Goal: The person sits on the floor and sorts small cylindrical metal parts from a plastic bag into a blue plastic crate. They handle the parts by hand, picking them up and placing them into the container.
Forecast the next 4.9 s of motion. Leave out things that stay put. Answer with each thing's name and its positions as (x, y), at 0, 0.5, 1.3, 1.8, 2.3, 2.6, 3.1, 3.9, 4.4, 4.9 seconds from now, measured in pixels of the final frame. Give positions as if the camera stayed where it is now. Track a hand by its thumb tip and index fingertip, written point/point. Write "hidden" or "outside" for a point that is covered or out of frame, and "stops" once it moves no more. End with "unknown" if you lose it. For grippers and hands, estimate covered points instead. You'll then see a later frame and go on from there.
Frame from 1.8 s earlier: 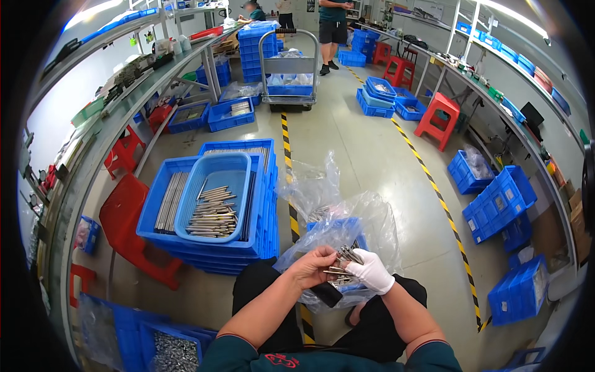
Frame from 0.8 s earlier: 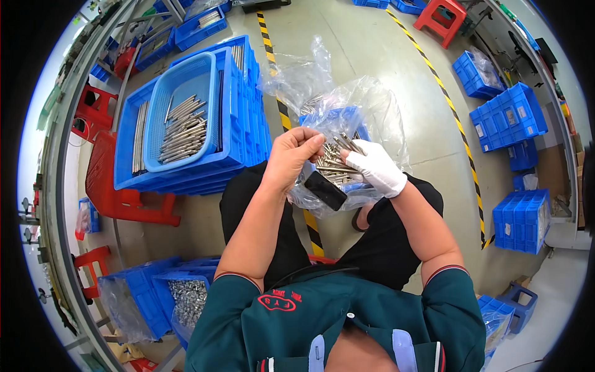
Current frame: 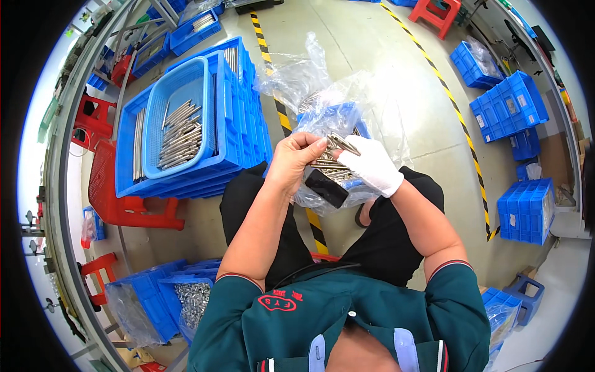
bunch of thin metal rods: (340, 151) (336, 153) (337, 152) (339, 151) (335, 161) (335, 159) (334, 159) (335, 159) (336, 160) (331, 164)
left hand: (324, 141)/(323, 144) (321, 141)/(320, 144) (324, 140)/(325, 146) (314, 136)/(315, 138) (321, 143)/(324, 144) (322, 148)/(324, 146) (319, 145)/(324, 146) (322, 146)/(326, 144) (306, 134)/(309, 133) (321, 146)/(320, 148)
right hand: (336, 156)/(339, 152) (336, 158)/(338, 155) (337, 157)/(338, 154) (336, 155)/(337, 155) (335, 158)/(337, 168) (336, 156)/(338, 167) (335, 157)/(333, 166) (338, 156)/(340, 167) (336, 157)/(340, 171) (329, 160)/(335, 176)

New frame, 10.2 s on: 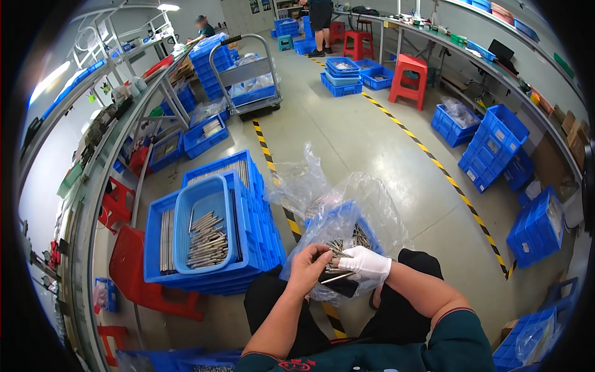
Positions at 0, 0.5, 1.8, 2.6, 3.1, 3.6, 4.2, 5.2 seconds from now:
bunch of thin metal rods: (337, 261) (336, 267) (336, 268) (333, 262) (333, 280) (347, 248) (336, 252) (327, 275)
left hand: (330, 255)/(329, 252) (312, 245)/(315, 246) (328, 251)/(333, 251) (313, 238)/(321, 242) (346, 254)/(349, 258) (326, 240)/(339, 236) (332, 245)/(343, 239) (330, 243)/(323, 244)
right hand: (335, 261)/(336, 269) (333, 265)/(336, 273) (334, 267)/(335, 274) (331, 265)/(338, 269) (330, 298)/(326, 290) (335, 237)/(336, 242) (327, 230)/(329, 230) (323, 275)/(317, 279)

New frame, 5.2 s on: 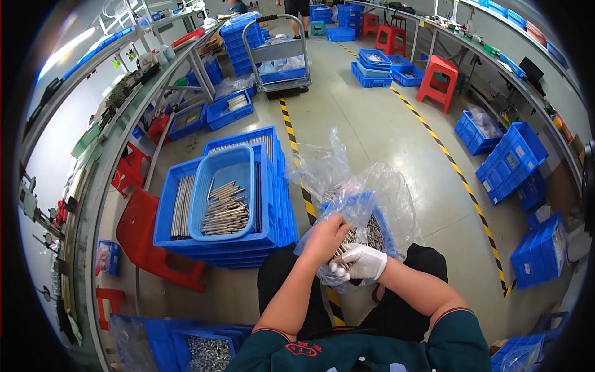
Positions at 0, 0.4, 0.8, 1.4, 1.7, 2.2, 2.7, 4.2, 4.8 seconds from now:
bunch of thin metal rods: (343, 258) (344, 249) (348, 234) (360, 214) (353, 219) (360, 223) stops
left hand: (349, 226)/(343, 226) (343, 221)/(338, 222) (321, 208)/(324, 212) (332, 212)/(339, 214) (335, 215)/(338, 219) (344, 223)/(347, 227) (347, 229)/(350, 230) stops
right hand: (339, 257)/(333, 260) (338, 250)/(339, 255) (348, 230)/(346, 236) (359, 219)/(357, 225) (354, 225)/(351, 224) (359, 228)/(363, 228) (360, 231)/(362, 230) (359, 231)/(359, 229) (360, 229)/(358, 226)

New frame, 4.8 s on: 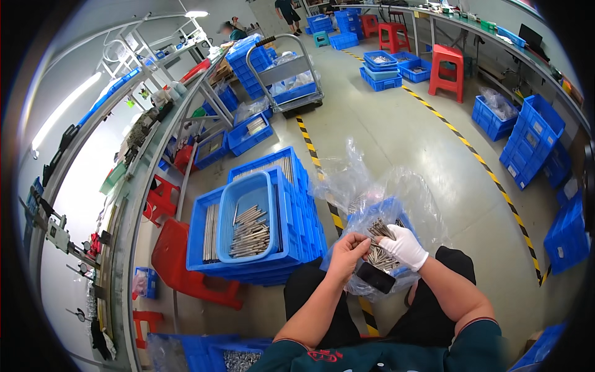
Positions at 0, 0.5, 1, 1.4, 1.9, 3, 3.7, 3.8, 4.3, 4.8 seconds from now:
bunch of thin metal rods: (381, 232) (378, 239) (377, 239) (380, 237) (379, 240) (377, 237) (374, 247) stops
left hand: (367, 240)/(368, 241) (355, 233)/(356, 232) (356, 235)/(357, 233) (360, 239)/(361, 239) (360, 241)/(360, 242) (357, 235)/(360, 236) (359, 241)/(358, 245) (358, 241)/(359, 245) (359, 240)/(362, 242) (358, 243)/(363, 241)
right hand: (378, 239)/(377, 236) (374, 247)/(375, 244) (375, 245)/(373, 244) (376, 245)/(377, 243) (376, 246)/(381, 243) (376, 243)/(375, 239) (376, 250)/(380, 248) (375, 249)/(380, 247) (374, 248)/(379, 247) (374, 249)/(373, 246)

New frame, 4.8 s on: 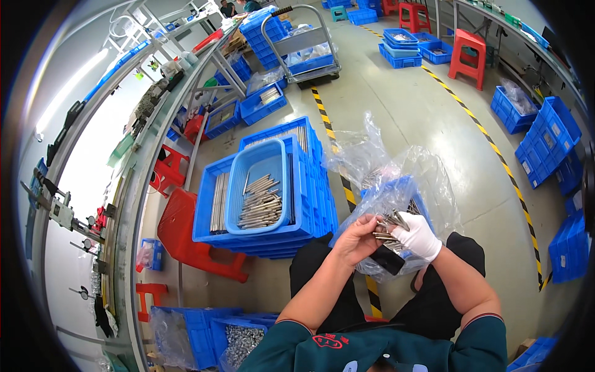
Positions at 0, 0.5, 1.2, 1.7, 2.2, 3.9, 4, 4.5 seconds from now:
bunch of thin metal rods: (391, 227) (392, 227) (393, 215) (388, 226) (394, 228) (397, 221) (398, 226) (400, 241)
left hand: (374, 220)/(379, 218) (377, 221)/(383, 219) (355, 204)/(373, 215) (371, 218)/(375, 224) (380, 222)/(382, 234) (383, 224)/(380, 229) (384, 230)/(380, 233) (387, 242)/(382, 247)
right hand: (390, 228)/(389, 225) (392, 229)/(391, 226) (391, 219)/(388, 222) (388, 227)/(383, 223) (392, 233)/(390, 232) (393, 229)/(389, 225) (395, 236)/(390, 233) (398, 248)/(394, 243)

